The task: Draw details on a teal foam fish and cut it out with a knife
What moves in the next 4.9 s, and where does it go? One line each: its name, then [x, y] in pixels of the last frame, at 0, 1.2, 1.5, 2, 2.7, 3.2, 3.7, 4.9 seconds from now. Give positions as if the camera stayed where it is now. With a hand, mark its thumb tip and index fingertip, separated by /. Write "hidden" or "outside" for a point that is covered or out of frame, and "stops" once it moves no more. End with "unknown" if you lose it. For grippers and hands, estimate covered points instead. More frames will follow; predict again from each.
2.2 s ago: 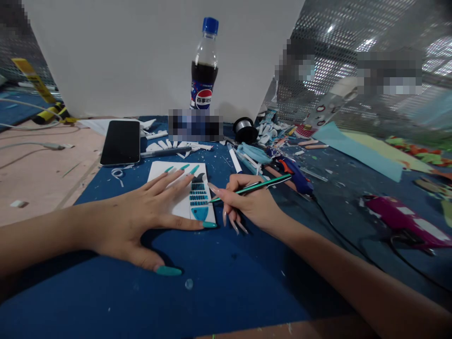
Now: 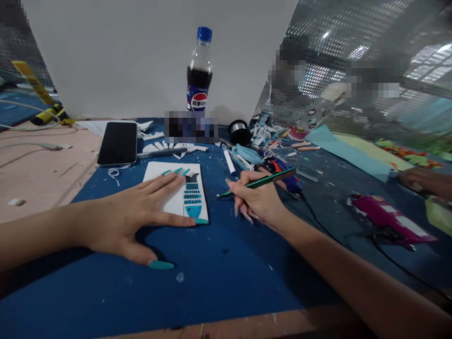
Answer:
green craft knife: [257, 183] [266, 190] [259, 192] [254, 191] [261, 184] [269, 183] [273, 184] [252, 199]
white foam board with teal fish picture: [175, 192] [192, 196] [188, 211] [184, 217] [191, 207] [201, 186] [206, 167] [200, 167]
small foam piece with teal fish head: [194, 212] [171, 151] [166, 167] [166, 170] [151, 158] [171, 186] [169, 186] hidden
left hand: [157, 260]/[194, 221] [156, 166]/[163, 162] [164, 170]/[169, 181] [167, 169]/[166, 182] [153, 159]/[158, 169] [149, 192]/[174, 183] [150, 189]/[171, 184] [156, 195]/[169, 184]
right hand: [224, 181]/[245, 196] [224, 174]/[223, 187] [211, 179]/[217, 202] [206, 182]/[212, 204] [216, 171]/[220, 192] [227, 164]/[229, 182] [232, 162]/[226, 164] [239, 177]/[227, 178]

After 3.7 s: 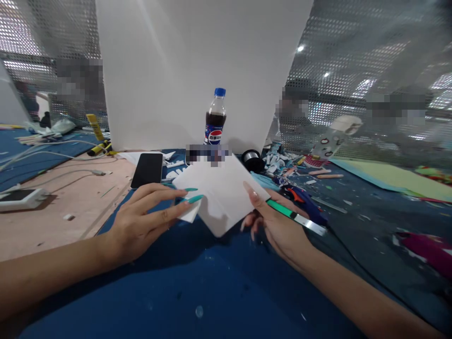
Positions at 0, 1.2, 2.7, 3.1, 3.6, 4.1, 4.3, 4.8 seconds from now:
green craft knife: [288, 213] [269, 227] [237, 260] [239, 258] [236, 262] [237, 261] [242, 252] [257, 227]
white foam board with teal fish picture: [221, 193] [216, 193] [214, 207] [209, 206] [208, 208] [208, 207] [214, 202] [215, 196]
small foam piece with teal fish head: [189, 209] hidden [174, 210] [174, 210] [174, 210] [174, 210] [174, 210] [180, 213]
left hand: [173, 211]/[192, 207] [177, 217]/[187, 208] [174, 190]/[170, 205] [178, 191]/[173, 207] [181, 199]/[180, 213] [179, 192]/[171, 210] [177, 193]/[171, 201] [185, 220]/[178, 197]
right hand: [246, 190]/[240, 192] [253, 204]/[242, 205] [227, 224]/[232, 240] [226, 222]/[235, 241] [222, 227]/[231, 245] [225, 223]/[232, 242] [230, 218]/[238, 235] [233, 221]/[241, 206]

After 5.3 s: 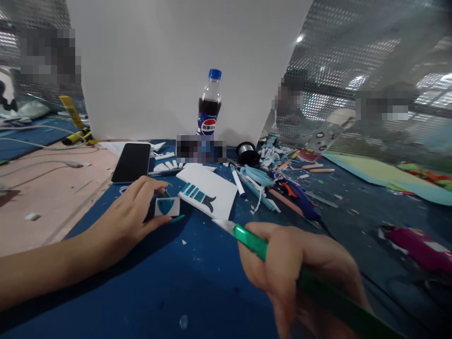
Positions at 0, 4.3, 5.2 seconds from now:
green craft knife: [290, 268] [252, 196] [241, 198]
small foam piece with teal fish head: [167, 206] [185, 219] [187, 211]
left hand: [170, 211]/[168, 191] [199, 217]/[194, 190] [189, 217]/[198, 202]
right hand: [225, 269]/[248, 311] [246, 192]/[238, 193] [227, 200]/[237, 203]

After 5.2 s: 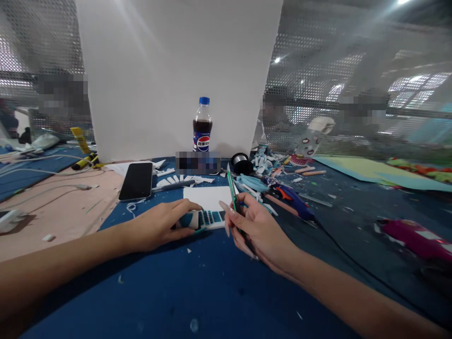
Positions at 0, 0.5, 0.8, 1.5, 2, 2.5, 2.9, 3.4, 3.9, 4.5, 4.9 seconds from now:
green craft knife: [235, 203] [228, 197] [229, 195] [228, 208] [217, 207] [243, 192] [244, 209] [234, 207] [226, 215] [224, 222] [224, 223]
small foam piece with teal fish head: [189, 220] [194, 215] [195, 213] [195, 221] [197, 229] [205, 233] [207, 245] [203, 243] [203, 243] [198, 235] [200, 236]
left hand: [191, 227]/[198, 212] [203, 222]/[204, 202] [204, 231]/[203, 201] [205, 240]/[201, 209] [211, 252]/[207, 215] [202, 248]/[215, 214] [201, 261]/[219, 233] outside/[214, 257] [196, 327]/[210, 257] [178, 311]/[198, 245] [184, 307]/[207, 244]
right hand: [222, 205]/[233, 208] [221, 204]/[223, 212] [222, 203]/[229, 213] [224, 198]/[227, 223] [206, 221]/[212, 225] [230, 193]/[231, 206] [235, 189]/[238, 207] [230, 214]/[216, 194] [229, 217]/[210, 207] [227, 220]/[209, 212] [229, 221]/[209, 216]

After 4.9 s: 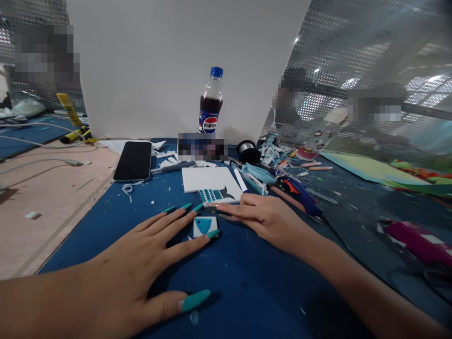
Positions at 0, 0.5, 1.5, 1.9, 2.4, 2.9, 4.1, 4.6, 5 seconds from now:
right hand: [235, 212]/[213, 205] [236, 214]/[211, 205] [236, 215]/[206, 208] stops

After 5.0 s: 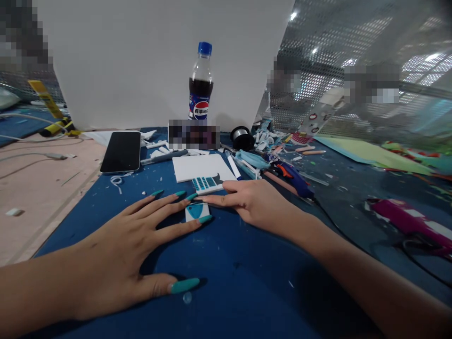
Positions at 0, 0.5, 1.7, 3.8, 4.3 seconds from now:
green craft knife: [221, 203] [222, 204] [217, 186] [223, 198] [228, 192]
small foam piece with teal fish head: [197, 212] [197, 212] [202, 208] [199, 215] [204, 204]
left hand: [178, 285]/[202, 221] [179, 283]/[202, 220] [174, 273]/[203, 218] unknown
right hand: [233, 198]/[199, 198] [234, 199]/[202, 199] [210, 195]/[207, 177] [202, 215]/[208, 220] [206, 204]/[213, 210]

